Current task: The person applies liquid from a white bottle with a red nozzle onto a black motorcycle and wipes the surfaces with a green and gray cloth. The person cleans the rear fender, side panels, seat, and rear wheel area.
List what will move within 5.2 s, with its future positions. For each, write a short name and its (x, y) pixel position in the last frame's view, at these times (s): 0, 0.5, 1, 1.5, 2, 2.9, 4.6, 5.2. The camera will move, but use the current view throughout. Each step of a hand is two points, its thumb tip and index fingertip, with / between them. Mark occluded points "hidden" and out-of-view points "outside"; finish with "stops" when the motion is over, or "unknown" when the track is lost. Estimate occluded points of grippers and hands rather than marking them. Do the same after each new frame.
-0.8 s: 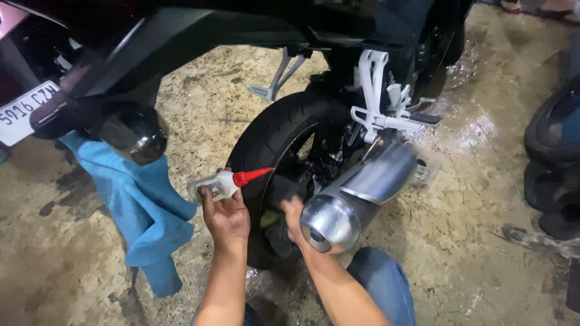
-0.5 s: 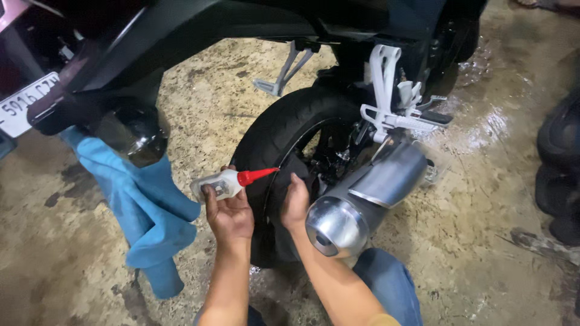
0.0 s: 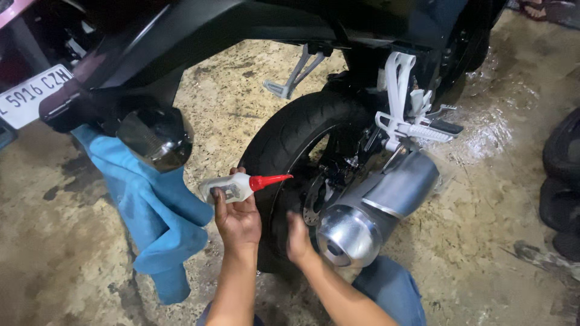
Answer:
green and gray cloth: (286, 210) (280, 231) (283, 219) (298, 198) (292, 207) (300, 218) (300, 196) (290, 207)
right hand: (291, 192)/(278, 185) (260, 216)/(256, 204) (269, 214)/(266, 189) (277, 209)/(289, 215) (279, 221)/(277, 201) (285, 210)/(288, 200) (249, 196)/(256, 193) (269, 230)/(267, 213)

